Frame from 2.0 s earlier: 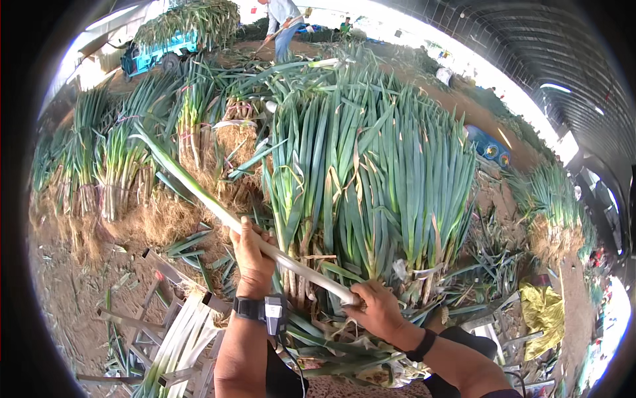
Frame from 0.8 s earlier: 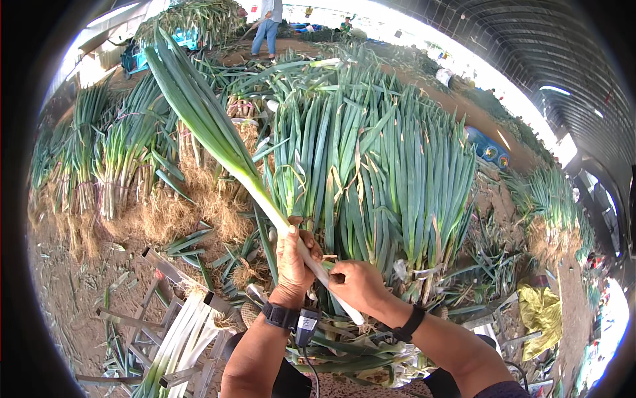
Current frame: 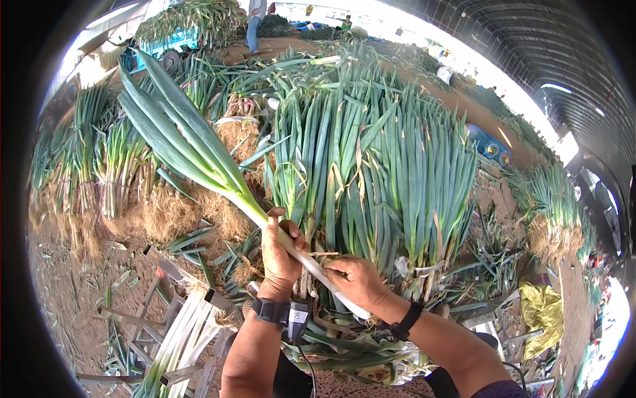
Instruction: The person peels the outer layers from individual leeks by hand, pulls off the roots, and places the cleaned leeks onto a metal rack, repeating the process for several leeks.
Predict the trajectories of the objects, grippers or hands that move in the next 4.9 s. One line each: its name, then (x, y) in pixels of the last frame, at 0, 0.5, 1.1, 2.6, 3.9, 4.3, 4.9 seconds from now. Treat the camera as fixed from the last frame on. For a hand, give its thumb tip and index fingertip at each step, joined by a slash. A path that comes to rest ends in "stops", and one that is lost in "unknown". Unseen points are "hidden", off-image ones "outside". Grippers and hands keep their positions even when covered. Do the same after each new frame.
leek with long white stalk: (254, 212) (264, 215) (247, 212) (99, 349) hidden hidden hidden
thick leek with green leaves: hidden hidden hidden hidden (338, 193) (314, 192) (318, 171)
left hand: (269, 217)/(281, 212) (244, 212)/(277, 216) (232, 206)/(258, 211) (101, 343)/(98, 339) (253, 239)/(256, 244) (259, 240)/(268, 244) (267, 240)/(276, 245)
right hand: (328, 274)/(327, 266) (339, 272)/(339, 272) (395, 311)/(396, 307) (371, 336)/(371, 330) (306, 283)/(305, 282) (303, 261)/(308, 258) (311, 254)/(309, 254)

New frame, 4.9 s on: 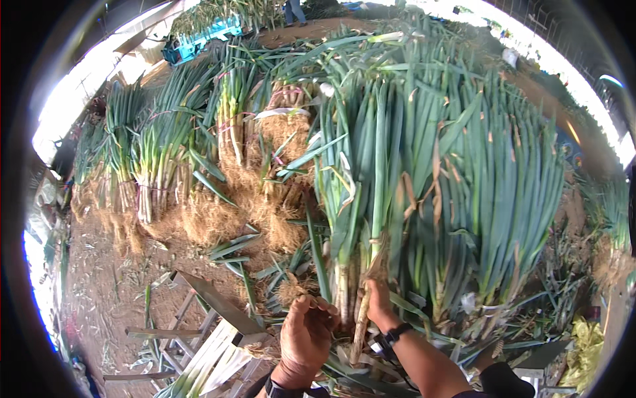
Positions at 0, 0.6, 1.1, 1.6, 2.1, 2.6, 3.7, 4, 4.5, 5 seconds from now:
thick leek with green leaves: (378, 224) outside outside outside outside outside outside outside outside outside
left hand: (303, 299)/(314, 306) (387, 312)/(390, 291) (325, 296)/(365, 305) (354, 319)/(362, 295) (323, 314)/(343, 289) (328, 318)/(343, 293) (352, 329)/(360, 304) (345, 313)/(354, 300) (340, 313)/(368, 291) (346, 326)/(365, 300)
right hand: (367, 284)/(365, 282) (402, 345)/(398, 330) (402, 376)/(400, 363) (369, 358)/(367, 339) (403, 380)/(407, 366) (360, 360)/(363, 345) (382, 353)/(382, 338) outside/(389, 394) (377, 360)/(389, 354) (369, 357)/(382, 338)

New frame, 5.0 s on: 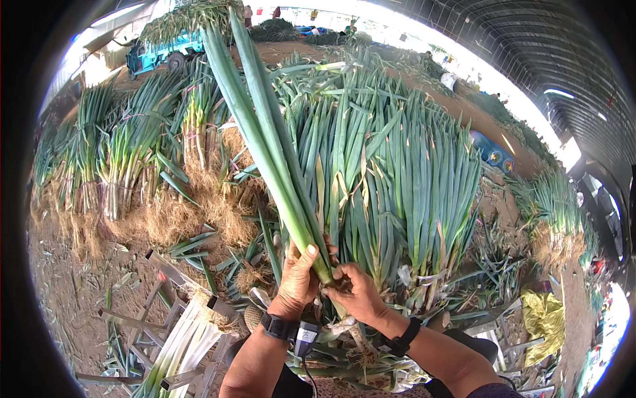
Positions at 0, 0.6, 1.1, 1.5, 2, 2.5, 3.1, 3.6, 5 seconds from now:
thick leek with green leaves: (308, 244) (314, 248) (293, 238) (253, 234) (291, 239) (302, 236) (279, 224) (256, 228) (213, 232)
left hand: (307, 244)/(317, 233) (320, 243)/(326, 241) (310, 235)/(302, 237) (260, 219)/(249, 223) (288, 230)/(291, 223) (304, 238)/(311, 234) (292, 228)/(290, 221) (278, 233)/(270, 232) (226, 219)/(228, 231)
right hand: (326, 290)/(333, 272) (322, 292)/(320, 271) (330, 310)/(334, 304) (376, 359)/(375, 349) (327, 300)/(327, 278) (332, 280)/(333, 270) (325, 281)/(323, 274) (349, 326)/(346, 325) (413, 361)/(415, 357)

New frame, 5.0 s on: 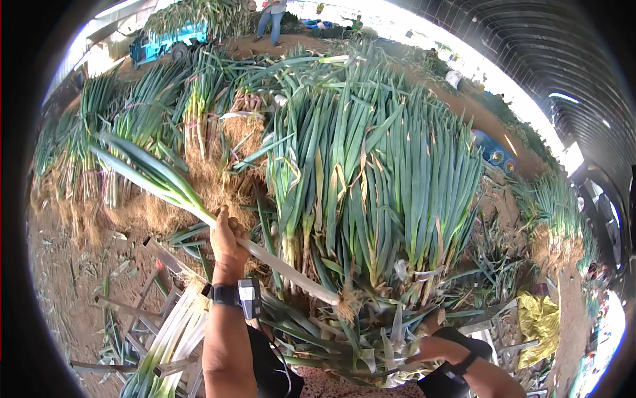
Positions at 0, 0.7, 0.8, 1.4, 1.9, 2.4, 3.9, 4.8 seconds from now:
thick leek with green leaves: (210, 219) (241, 210) (242, 208) (253, 209) (254, 211) (217, 207) (235, 202) (240, 204)
left hand: (223, 207)/(225, 218) (259, 210)/(262, 208) (260, 210)/(263, 209) (271, 214)/(274, 210) (269, 221)/(275, 215) (227, 210)/(233, 206) (246, 209)/(249, 210) (257, 207)/(254, 208)
right hand: (406, 357)/(409, 352) (326, 303)/(326, 295) (326, 303)/(324, 297) (322, 303)/(320, 296) (321, 305)/(322, 302) (377, 319)/(373, 324) (327, 314)/(330, 303) (331, 297)/(332, 296)

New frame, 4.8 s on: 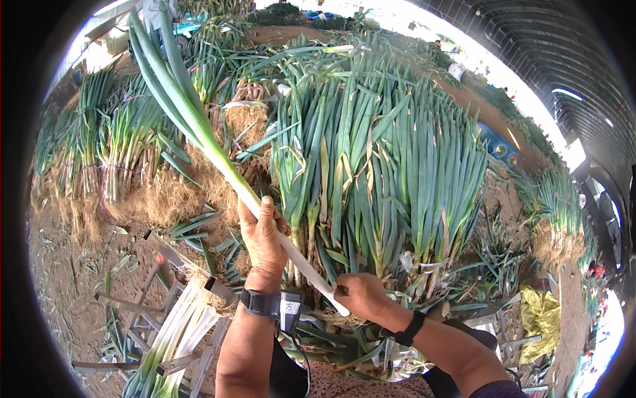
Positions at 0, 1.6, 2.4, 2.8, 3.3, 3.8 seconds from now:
thick leek with green leaves: (245, 194) (89, 317) (145, 348) (150, 347) (144, 334) (144, 334)
left hand: (266, 196)/(262, 197) (104, 308)/(105, 309) (141, 346)/(149, 347) (143, 345)/(152, 356) (96, 318)/(99, 312) (241, 229)/(247, 230)
right hand: (340, 289)/(341, 288) (304, 264)/(299, 246) (371, 322)/(373, 315) (367, 325)/(367, 316) (327, 298)/(328, 296) (291, 250)/(298, 249)

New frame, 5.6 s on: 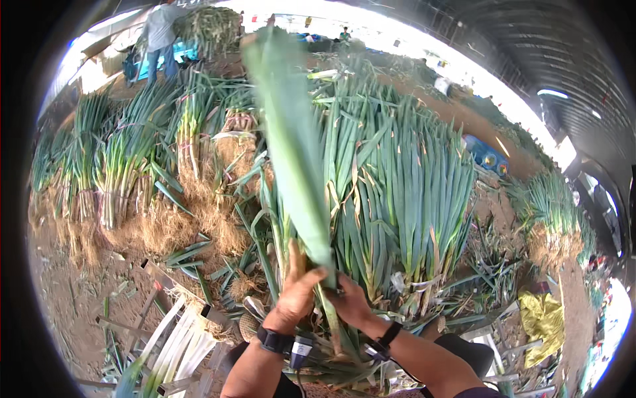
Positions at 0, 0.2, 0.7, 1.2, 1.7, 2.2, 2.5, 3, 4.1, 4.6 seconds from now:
leek with a bent leaf: (317, 244) (320, 252) (301, 249) (260, 244) (301, 252) (299, 251) (288, 258) (280, 261) (263, 260) (242, 252)
left hand: (319, 265)/(310, 243) (318, 260)/(328, 251) (309, 257)/(308, 254) (264, 244)/(263, 238) (275, 241)/(304, 242) (290, 246)/(307, 242) (301, 251)/(303, 248) (285, 240)/(285, 240) (262, 248)/(258, 252) (251, 242)/(249, 249)
right hand: (326, 293)/(330, 273) (329, 288)/(329, 275) (322, 317)/(326, 308) (397, 368)/(399, 368) (330, 297)/(332, 298) (321, 290)/(326, 279) (322, 321)/(321, 315) (316, 305)/(316, 286) (411, 393)/(413, 392) (419, 377)/(421, 341)

